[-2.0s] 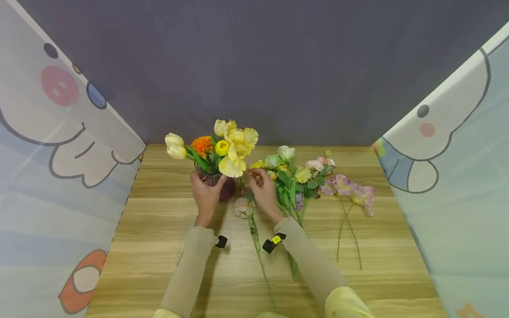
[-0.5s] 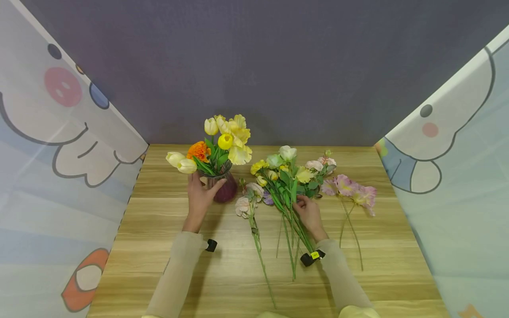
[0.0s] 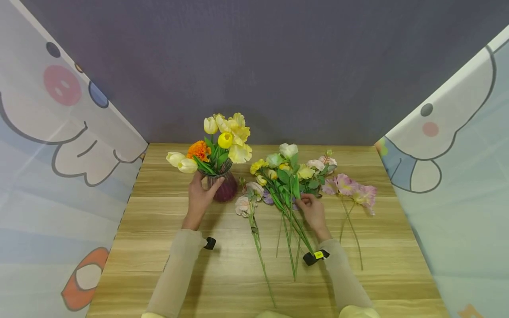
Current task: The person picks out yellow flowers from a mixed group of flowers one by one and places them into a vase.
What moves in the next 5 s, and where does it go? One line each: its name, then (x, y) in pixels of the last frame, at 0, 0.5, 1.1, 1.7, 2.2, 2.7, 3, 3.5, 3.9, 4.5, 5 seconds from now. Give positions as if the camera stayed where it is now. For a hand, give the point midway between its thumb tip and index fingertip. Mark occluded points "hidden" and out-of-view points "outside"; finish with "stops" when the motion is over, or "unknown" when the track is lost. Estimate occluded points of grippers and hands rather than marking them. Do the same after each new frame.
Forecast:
cream white rose: (292, 166) (294, 168) (304, 175) (298, 169) (291, 168) (291, 168) (289, 169) (285, 151) (308, 125) (257, 107) (261, 130)
orange-yellow tulip: (294, 188) (297, 189) (301, 184) (292, 185) (290, 188) (286, 196) (278, 188) stops
right hand: (300, 201) (302, 204) (307, 197) (298, 195) (291, 198) (287, 202) (276, 206) (274, 186) (275, 159) (238, 145) (231, 148)

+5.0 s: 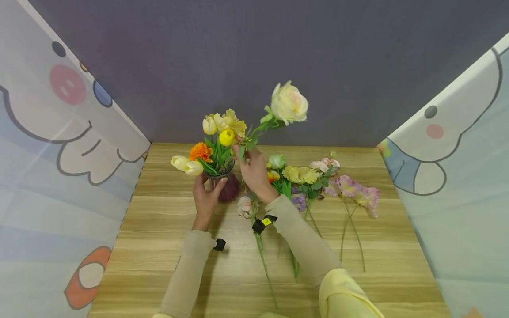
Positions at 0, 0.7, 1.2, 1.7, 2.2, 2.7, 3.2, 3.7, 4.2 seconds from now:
cream white rose: (262, 129) (253, 137) stops
orange-yellow tulip: (274, 178) (274, 178) (274, 178) (274, 178) (274, 178) (274, 178) (287, 195) (296, 184) (319, 157)
right hand: (233, 147) (234, 156) (242, 160) (256, 178) (272, 189) (288, 196) (288, 202) (295, 187) (306, 160)

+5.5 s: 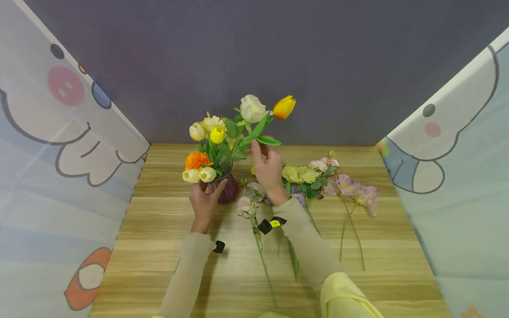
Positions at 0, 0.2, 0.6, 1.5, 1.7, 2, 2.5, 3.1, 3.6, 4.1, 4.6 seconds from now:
orange-yellow tulip: (259, 133) (256, 130) (255, 128) (238, 142) (237, 149) (225, 158) stops
yellow carnation: (264, 173) (264, 173) (264, 173) (264, 173) (264, 173) (264, 173) (264, 173) (264, 173) (275, 189) (273, 188) (277, 179)
right hand: (251, 138) (248, 136) (246, 135) (230, 153) (233, 157) (245, 171) (265, 189) (279, 201) (282, 204) (281, 203) (282, 195)

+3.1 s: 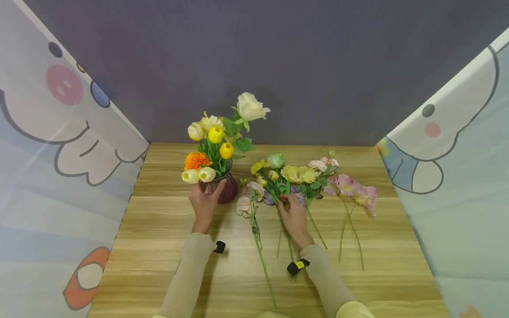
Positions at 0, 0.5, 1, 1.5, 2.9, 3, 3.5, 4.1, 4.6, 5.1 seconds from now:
yellow carnation: (272, 186) (273, 189) (272, 188) (276, 179) (336, 115) (322, 114) (258, 133) (256, 154) (247, 152) (243, 153)
right hand: (279, 201) (281, 204) (280, 203) (281, 195) (301, 136) (290, 138) (239, 154) (237, 150) (231, 164) (230, 164)

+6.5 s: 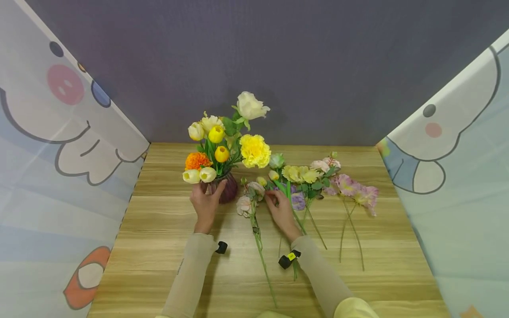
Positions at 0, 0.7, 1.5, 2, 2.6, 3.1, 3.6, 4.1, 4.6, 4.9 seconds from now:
pale yellow tulip: (265, 185) (265, 185) (274, 197) (288, 181) (311, 165) (315, 155) (315, 155) (283, 159) (241, 168) (235, 168)
right hand: (265, 197) (273, 201) (274, 200) (286, 185) (312, 164) (322, 152) (319, 152) (284, 160) (240, 171) (235, 172)

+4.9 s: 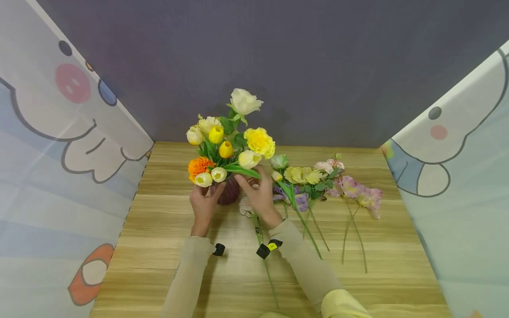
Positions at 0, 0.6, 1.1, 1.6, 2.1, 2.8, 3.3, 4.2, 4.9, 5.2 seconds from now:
pale yellow tulip: (239, 167) (239, 164) (233, 166) (230, 160) stops
right hand: (238, 171) (232, 165) (224, 169) (236, 171) (256, 188) (288, 200) (296, 206) (293, 210) (290, 204) (287, 199)

